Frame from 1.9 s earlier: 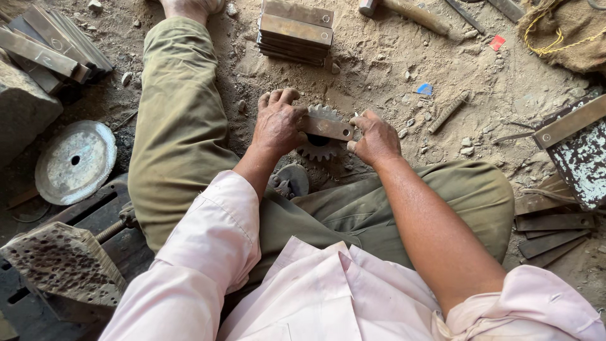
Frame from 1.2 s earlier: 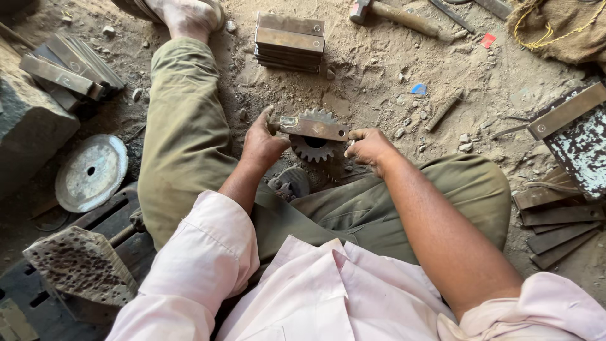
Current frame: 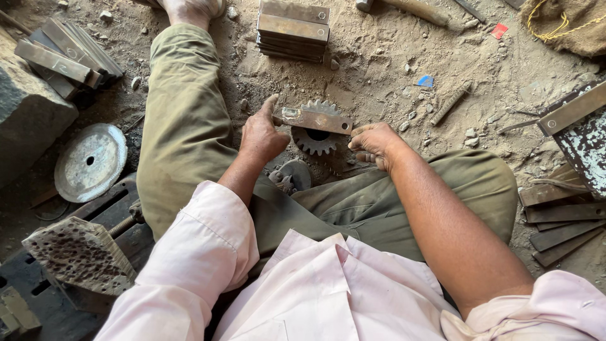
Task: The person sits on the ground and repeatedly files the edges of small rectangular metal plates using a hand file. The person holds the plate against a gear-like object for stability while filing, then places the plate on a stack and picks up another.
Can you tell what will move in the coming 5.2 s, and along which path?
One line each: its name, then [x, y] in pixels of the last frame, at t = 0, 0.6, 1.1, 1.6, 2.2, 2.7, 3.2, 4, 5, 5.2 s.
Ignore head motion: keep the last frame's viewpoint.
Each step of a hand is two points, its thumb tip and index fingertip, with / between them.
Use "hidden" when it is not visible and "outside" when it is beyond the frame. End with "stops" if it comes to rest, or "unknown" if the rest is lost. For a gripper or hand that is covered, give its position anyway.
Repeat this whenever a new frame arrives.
metal template plate with a hole: [317, 120] [318, 120] [323, 118] [322, 118] [323, 119] [321, 119] [316, 114] [317, 114] [254, 34] [228, 26]
small white chalk piece: hidden hidden [359, 100] [367, 96] [356, 127] [354, 126] hidden hidden [328, 96] [322, 97]
left hand: [277, 137]/[274, 94] [280, 137]/[277, 93] [310, 132]/[313, 106] [313, 132]/[319, 104] [330, 130]/[338, 123] [330, 128]/[338, 122] [332, 126]/[339, 122] [330, 125]/[341, 120] [259, 58]/[252, 41] [238, 45]/[227, 28]
right hand: [351, 145]/[351, 137] [350, 145]/[353, 135] [354, 138]/[358, 120] [355, 131]/[359, 113] [356, 131]/[359, 128] [354, 128]/[356, 126] [360, 116]/[356, 119] [356, 130]/[353, 130] [323, 134]/[324, 108] [321, 129]/[319, 106]

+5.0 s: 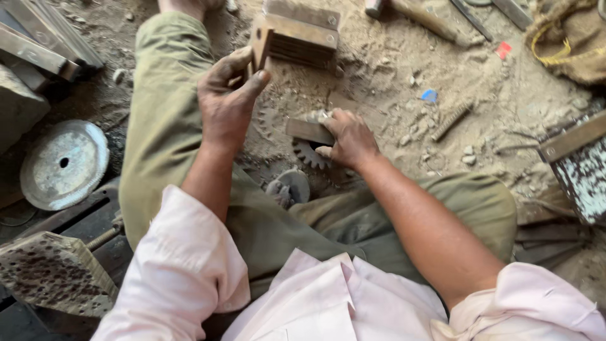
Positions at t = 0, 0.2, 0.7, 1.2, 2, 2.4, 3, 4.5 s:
metal template plate with a hole: [259, 52] [230, 41] [229, 27] [242, 34] [253, 70] [275, 108] [275, 111] [267, 105]
plain rectangular metal plate: [312, 132] [315, 132] [299, 4] [292, 11] [297, 14] stops
plain rectangular metal plate: [575, 137] [575, 137] [575, 137] [575, 137] [575, 137] [575, 137] [586, 187] [307, 128]
left hand: [264, 78]/[257, 59] [241, 62]/[229, 42] [239, 50]/[226, 34] [250, 57]/[237, 40] [260, 88]/[251, 78] [282, 130]/[273, 115] [279, 134]/[271, 120] [274, 124]/[265, 109]
right hand: [321, 152]/[323, 126] [320, 147]/[318, 123] [305, 26]/[303, 1] [300, 26]/[295, 6] [284, 94]/outside [224, 176]/[224, 66] [322, 213]/[326, 143] [329, 135]/[324, 136]

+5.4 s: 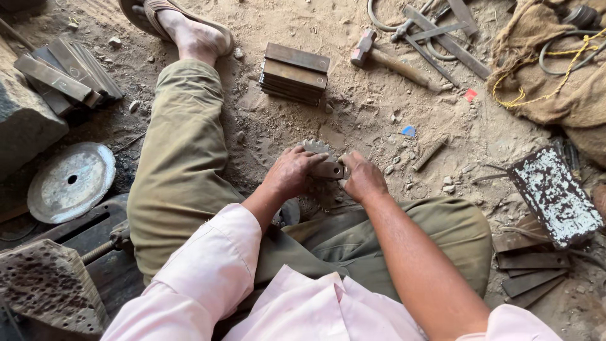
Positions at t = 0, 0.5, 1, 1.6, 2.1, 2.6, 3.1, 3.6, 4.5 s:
left hand: [313, 189]/[327, 156] [286, 173]/[275, 138] [272, 165]/[268, 143] [292, 175]/[297, 156] [296, 178]/[299, 157] [292, 181]/[291, 144] [280, 176]/[266, 142] [278, 175]/[264, 144] [303, 177]/[306, 158]

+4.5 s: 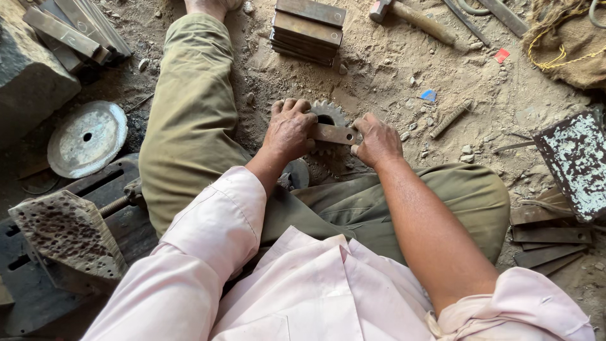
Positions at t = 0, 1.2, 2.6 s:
left hand: [310, 144]/[314, 124] [329, 141]/[336, 137] [332, 139]/[340, 138]

